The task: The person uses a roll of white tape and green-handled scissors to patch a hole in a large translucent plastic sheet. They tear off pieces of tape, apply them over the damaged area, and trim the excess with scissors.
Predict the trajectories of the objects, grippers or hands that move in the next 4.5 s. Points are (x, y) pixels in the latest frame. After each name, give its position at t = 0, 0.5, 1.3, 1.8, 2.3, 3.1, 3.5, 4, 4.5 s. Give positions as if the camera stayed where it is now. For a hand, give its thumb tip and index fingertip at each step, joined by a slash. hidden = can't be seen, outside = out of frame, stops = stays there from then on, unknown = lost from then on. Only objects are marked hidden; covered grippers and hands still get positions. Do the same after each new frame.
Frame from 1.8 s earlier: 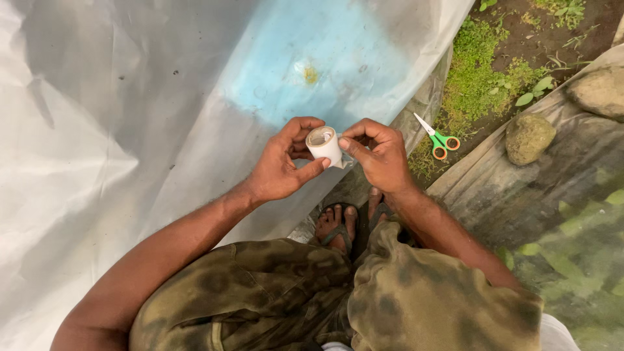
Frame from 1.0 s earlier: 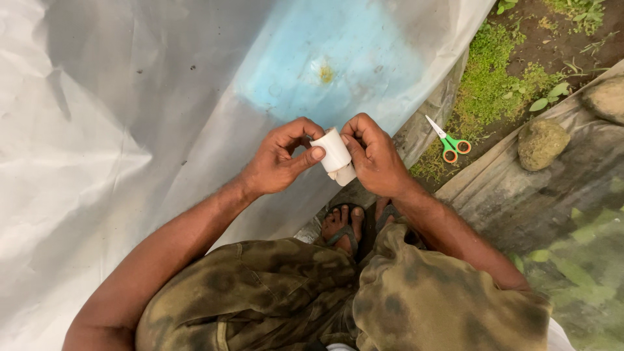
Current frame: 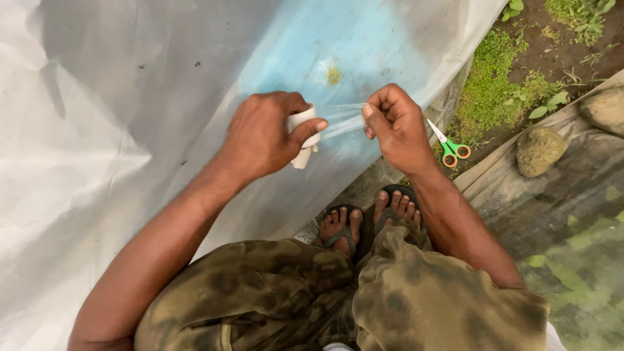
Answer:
roll of white tape: (303, 129) (323, 137) (340, 159) (328, 144) (300, 109) (305, 108) (305, 102) (306, 102) (311, 114)
left hand: (325, 128)/(307, 117) (320, 157)/(323, 138) (324, 174)/(335, 156) (324, 153)/(322, 138) (314, 94)/(300, 88) (315, 82)/(306, 70) (317, 83)/(303, 63) (318, 82)/(302, 62) (315, 80)/(305, 66)
right hand: (363, 109)/(368, 113) (374, 112)/(383, 113) (368, 124)/(378, 124) (356, 111)/(367, 115) (365, 73)/(374, 79) (336, 82)/(360, 74) (337, 80)/(362, 72) (335, 76)/(361, 71) (331, 71)/(358, 69)

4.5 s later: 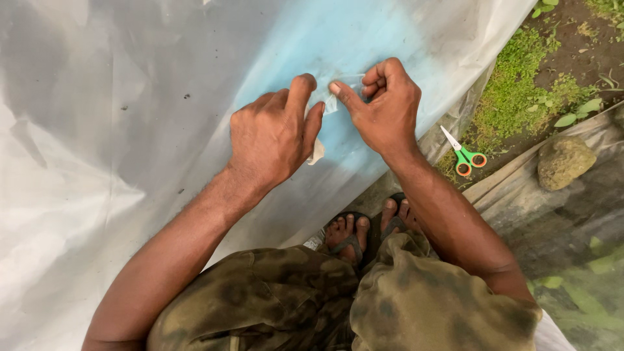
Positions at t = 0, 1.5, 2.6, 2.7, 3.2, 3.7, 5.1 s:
roll of white tape: (313, 142) hidden hidden hidden hidden hidden (300, 142)
left hand: (318, 105)/(306, 91) (311, 109)/(290, 125) (310, 105)/(289, 122) (309, 106)/(286, 127) (308, 109)/(289, 121) (314, 117)/(288, 127) (311, 119)/(319, 103)
right hand: (335, 87)/(365, 84) (345, 82)/(368, 81) (355, 57)/(380, 63) (363, 54)/(380, 62) (352, 83)/(384, 67) (338, 88)/(377, 64) (338, 92)/(350, 86)

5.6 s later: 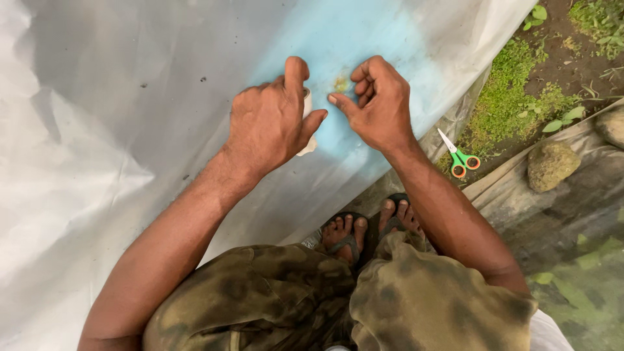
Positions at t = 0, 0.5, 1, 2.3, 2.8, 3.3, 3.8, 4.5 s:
left hand: (323, 115)/(299, 80) (321, 119)/(294, 91) (316, 117)/(292, 90) (312, 112)/(293, 86) (310, 111)/(295, 82) (310, 114)/(292, 85) stops
right hand: (330, 97)/(356, 86) (329, 96)/(354, 88) (325, 81)/(352, 88) (320, 99)/(353, 80) (354, 88)/(388, 83) (337, 82)/(387, 73) (359, 71)/(388, 73) (427, 103)/(439, 93)

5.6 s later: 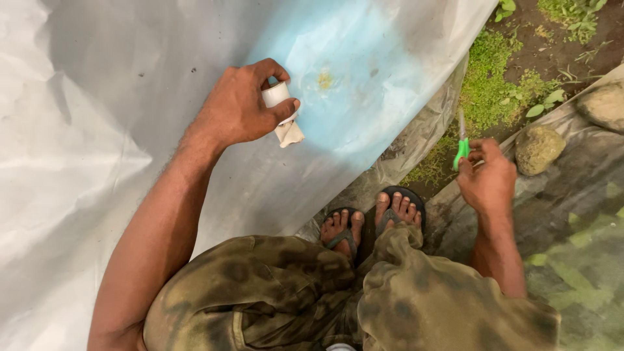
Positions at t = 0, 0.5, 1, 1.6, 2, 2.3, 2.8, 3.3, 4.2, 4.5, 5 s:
roll of white tape: (280, 104) (277, 105) (277, 103) (276, 105) (266, 127) (284, 166) (281, 194) (273, 191) (269, 182) (274, 174) (309, 171)
green-handled scissors: (462, 144) (320, 151) (315, 140) (310, 128) (348, 83) (375, 83) (330, 59) (316, 41) (338, 61) (479, 77) (491, 138)
left hand: (290, 107)/(280, 83) (289, 105)/(278, 86) (287, 107)/(275, 87) (288, 108)/(277, 89) (277, 132)/(278, 105) (286, 177)/(320, 122) (286, 167)/(299, 102) (276, 161)/(298, 103) (277, 174)/(296, 117) (280, 174)/(294, 119) (322, 179)/(330, 121)
right hand: (457, 159)/(462, 147) (326, 168)/(316, 157) (321, 157)/(312, 146) (315, 146)/(307, 134) (338, 107)/(334, 84) (344, 99)/(359, 80) (307, 93)/(331, 74) (295, 80)/(322, 66) (316, 107)/(347, 63) (451, 71)/(463, 64) (433, 117)/(447, 93)

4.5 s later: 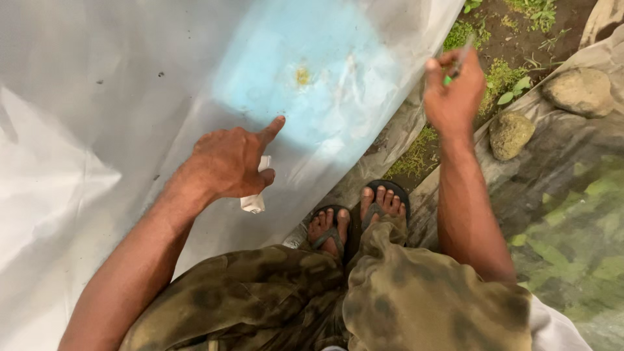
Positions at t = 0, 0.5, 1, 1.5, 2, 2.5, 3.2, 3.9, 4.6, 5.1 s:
roll of white tape: (258, 178) (295, 173) (290, 168) (289, 168) (289, 167) (305, 172) (322, 189) (333, 184) (355, 165) (345, 162)
green-handled scissors: (456, 66) (468, 125) stops
left hand: (265, 178)/(275, 119) (310, 180)/(313, 119) (302, 173)/(297, 126) (306, 174)/(305, 119) (301, 174)/(302, 121) (319, 180)/(307, 142) (317, 201)/(324, 191) (332, 192)/(325, 189) (352, 170)/(353, 170) (336, 160)/(342, 164)
right hand: (429, 62)/(440, 55) (415, 108)/(427, 84) (357, 123)/(362, 90) (343, 143)/(342, 119) (323, 169)/(321, 145) (332, 173)/(328, 168) (336, 182)/(340, 186) (338, 172)/(343, 171) (344, 145)/(353, 133) (332, 139)/(341, 128)

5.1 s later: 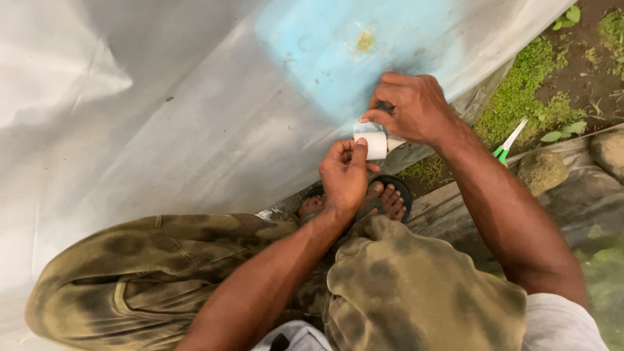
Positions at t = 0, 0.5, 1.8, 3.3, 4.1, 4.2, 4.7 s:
green-handled scissors: (505, 147) (505, 147) (505, 147) (505, 147) (513, 144) (522, 136) (431, 132)
left hand: (363, 140)/(365, 146) (361, 138)/(365, 144) (365, 135)/(365, 141) (369, 144)/(369, 153) (371, 154)/(355, 142) stops
right hand: (365, 117)/(379, 108) (360, 116)/(377, 104) (370, 106)/(384, 96) (498, 120)/(507, 114) (507, 164)/(517, 154) (520, 156)/(520, 141) (448, 146)/(437, 137)

